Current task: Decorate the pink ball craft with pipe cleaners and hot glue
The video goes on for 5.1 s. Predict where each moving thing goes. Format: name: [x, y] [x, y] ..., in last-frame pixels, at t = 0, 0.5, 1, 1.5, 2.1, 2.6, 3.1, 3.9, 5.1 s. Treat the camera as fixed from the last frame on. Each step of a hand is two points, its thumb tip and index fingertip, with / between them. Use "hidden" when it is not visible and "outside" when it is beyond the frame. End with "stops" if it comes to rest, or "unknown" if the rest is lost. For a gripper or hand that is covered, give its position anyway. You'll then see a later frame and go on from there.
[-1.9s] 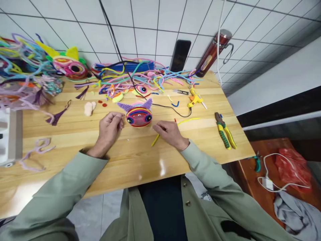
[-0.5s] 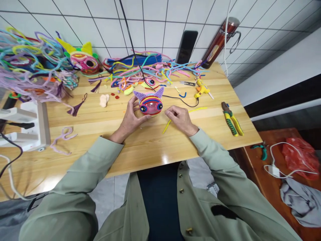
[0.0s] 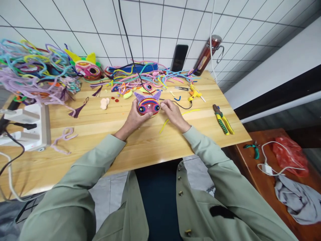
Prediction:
short blue pipe cleaner piece: [178, 99] [178, 99] [178, 99] [178, 99] [178, 99] [178, 99] [178, 99] [178, 99] [156, 123]
left hand: [153, 113]/[142, 99] [152, 113]/[141, 106] [153, 116]/[142, 101] [153, 115]/[142, 101] [153, 116]/[142, 101] [153, 116]/[141, 104] [153, 115]/[142, 103] [141, 113]/[135, 97] [151, 123]/[150, 125]
right hand: [159, 103]/[161, 107] [159, 103]/[156, 105] [159, 105]/[156, 104] [158, 106]/[155, 103] [158, 106]/[155, 103] [158, 107]/[155, 104] [158, 106]/[156, 104] [179, 98]/[177, 100] [154, 124]/[158, 124]

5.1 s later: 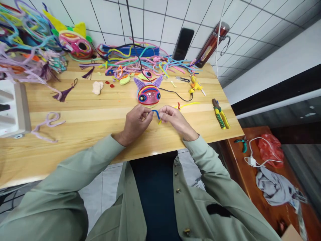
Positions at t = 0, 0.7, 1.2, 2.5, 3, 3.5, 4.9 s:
short blue pipe cleaner piece: [156, 112] [153, 106] [152, 101] [153, 111] [157, 116] [181, 91] [183, 84]
yellow pipe cleaner piece: [190, 104] [190, 104] [190, 104] [190, 104] [190, 104] [190, 104] [176, 93]
left hand: [151, 112]/[150, 114] [150, 109]/[150, 110] [147, 108]/[146, 104] [153, 114]/[150, 115] [157, 114]/[152, 120] [159, 118]/[156, 123] [157, 120]/[155, 125]
right hand: [156, 113]/[159, 114] [154, 108]/[157, 111] [157, 103]/[157, 105] [156, 113]/[153, 112] [157, 117]/[154, 116] [181, 94]/[180, 95] [183, 104]/[183, 107]

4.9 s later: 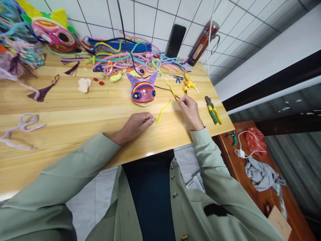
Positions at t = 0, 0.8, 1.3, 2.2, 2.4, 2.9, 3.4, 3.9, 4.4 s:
short red pipe cleaner piece: [176, 98] [157, 118] [158, 116] [156, 116] [156, 118] [155, 117] [158, 118] [156, 116] [156, 115]
yellow pipe cleaner piece: [172, 90] [174, 97] stops
left hand: [154, 118]/[151, 124] [153, 117]/[153, 119] [155, 117]/[152, 124] [154, 118]/[152, 121] [153, 119]/[151, 122] [155, 117]/[152, 122] [162, 120]/[154, 127] [160, 119]/[153, 121] [158, 116]/[152, 119]
right hand: [178, 102]/[178, 104] [157, 120]/[159, 119] [157, 117]/[158, 115] [156, 119]/[157, 119] [155, 120]/[157, 121] [156, 115]/[158, 118] [158, 115]/[157, 118] [156, 116]/[156, 119] [156, 117]/[154, 117]

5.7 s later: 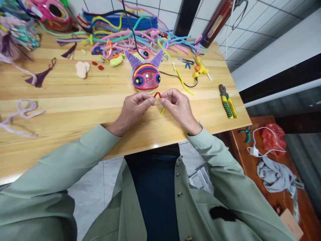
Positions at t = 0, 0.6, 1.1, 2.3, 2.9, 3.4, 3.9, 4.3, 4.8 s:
short red pipe cleaner piece: [157, 94] [153, 89] [153, 87] [151, 84] [152, 84] [152, 84] [152, 85] [150, 82] [146, 79]
left hand: [157, 99]/[152, 104] [153, 94]/[150, 100] [151, 90]/[148, 97] [154, 87]/[144, 80] [145, 95]/[131, 65] [151, 93]/[137, 65] [152, 94]/[138, 67] [149, 90]/[135, 64] [143, 88]/[131, 66]
right hand: [156, 98]/[161, 100] [153, 93]/[157, 96] [153, 88]/[157, 93] [153, 85]/[155, 89] [154, 85]/[156, 89] [153, 86]/[156, 90] [153, 84]/[158, 82] [149, 84]/[154, 73] [146, 75]/[153, 72]

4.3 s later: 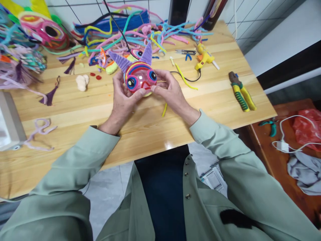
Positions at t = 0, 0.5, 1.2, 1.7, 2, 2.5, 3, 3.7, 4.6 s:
left hand: [144, 94]/[127, 69] [138, 93]/[125, 71] [137, 92]/[126, 74] [138, 94]/[126, 74] [140, 96]/[127, 75] [141, 94]/[128, 74] [140, 96]/[129, 75] [137, 92]/[124, 73] [139, 94]/[127, 74]
right hand: [144, 87]/[150, 74] [140, 78]/[148, 73] [140, 82]/[149, 77] [141, 83]/[149, 77] [139, 82]/[152, 78] [140, 83]/[149, 77] [139, 83]/[150, 76] [142, 80]/[147, 75] [142, 86]/[149, 77]

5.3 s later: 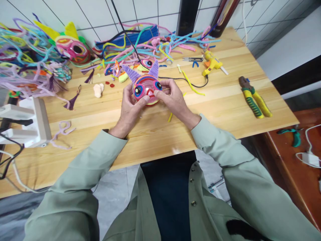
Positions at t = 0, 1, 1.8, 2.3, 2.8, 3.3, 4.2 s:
pink ball craft with purple ears: [147, 90] [147, 90] [146, 88] [138, 77] stops
short red pipe cleaner piece: [150, 92] [152, 92] [152, 95] [150, 97] [150, 101] [149, 98] [148, 102]
left hand: [147, 101]/[137, 82] [149, 101]/[136, 84] [149, 103]/[126, 80] [151, 103]/[149, 101] [152, 103]/[151, 103] [149, 100]/[148, 104] [147, 97]/[145, 105]
right hand: [149, 90]/[156, 85] [155, 86]/[161, 82] [152, 92]/[155, 94] [149, 97]/[153, 99] [149, 97]/[154, 101] [148, 95]/[152, 98] [145, 102]/[150, 103]

